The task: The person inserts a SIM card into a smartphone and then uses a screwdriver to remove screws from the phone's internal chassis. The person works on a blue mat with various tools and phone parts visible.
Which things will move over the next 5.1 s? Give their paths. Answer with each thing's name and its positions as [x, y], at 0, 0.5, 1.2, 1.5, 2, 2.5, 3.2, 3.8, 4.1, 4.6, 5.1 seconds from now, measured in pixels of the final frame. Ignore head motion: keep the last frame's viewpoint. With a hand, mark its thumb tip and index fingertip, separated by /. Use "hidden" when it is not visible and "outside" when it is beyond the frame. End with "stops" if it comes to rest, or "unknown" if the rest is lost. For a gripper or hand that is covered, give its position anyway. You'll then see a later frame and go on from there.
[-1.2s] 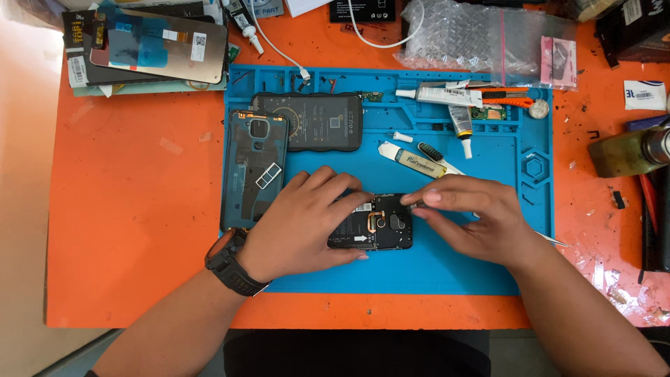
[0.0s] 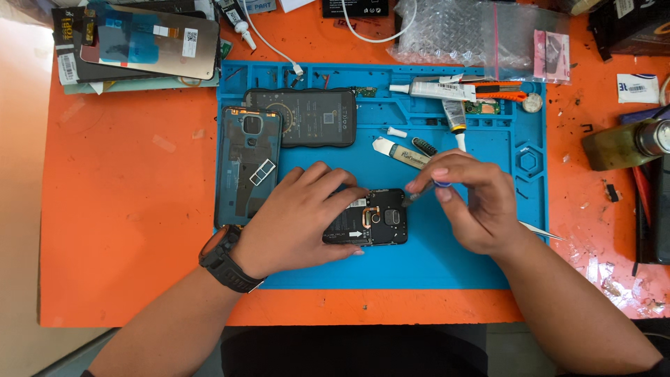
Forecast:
silver precision screwdriver with blue cap: [426, 191] [418, 192] [427, 166] [416, 171] [416, 179] [403, 199] [405, 199] [406, 197] [409, 189] [407, 195] [412, 179]
left hand: [360, 255]/[367, 193] [361, 257]/[366, 194] [375, 231]/[366, 200] [374, 233]/[363, 201] [367, 256]/[377, 203] [365, 254]/[369, 227] [366, 253]/[367, 219] [364, 252]/[370, 220] [364, 253]/[364, 217] [368, 250]/[369, 212] [373, 238]/[369, 207]
right hand: [439, 186]/[437, 175] [413, 194]/[423, 173] [419, 165]/[433, 123] [408, 172]/[417, 130] [408, 188]/[434, 154] [402, 210]/[412, 188] [409, 213]/[414, 195] [408, 206]/[417, 187] [422, 196]/[420, 178] [413, 199]/[415, 182] [406, 194]/[431, 150]

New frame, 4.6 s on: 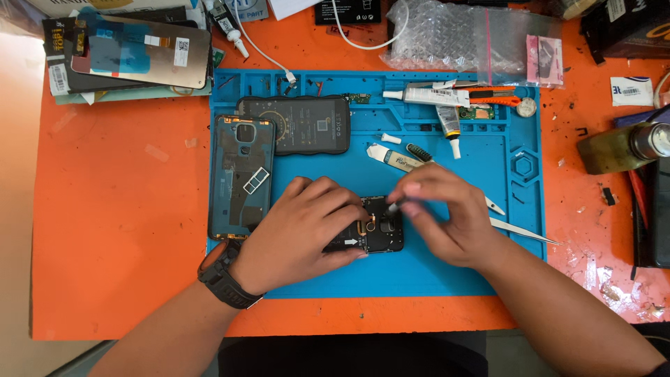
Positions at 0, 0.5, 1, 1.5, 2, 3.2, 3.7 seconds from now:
silver precision screwdriver with blue cap: [401, 202] [406, 186] [412, 171] [397, 218] [410, 206] [420, 187] [417, 183]
left hand: [364, 258]/[364, 219] [368, 246]/[363, 215] [369, 240]/[361, 215] [368, 241]/[358, 217] [368, 243]/[358, 217] [371, 240]/[362, 216] [365, 215]/[361, 204]
right hand: [407, 206]/[409, 190] [400, 201]/[424, 158] [400, 185]/[427, 134] [390, 231]/[405, 218] [406, 214]/[406, 198] [412, 200]/[456, 163] [410, 196]/[460, 160]

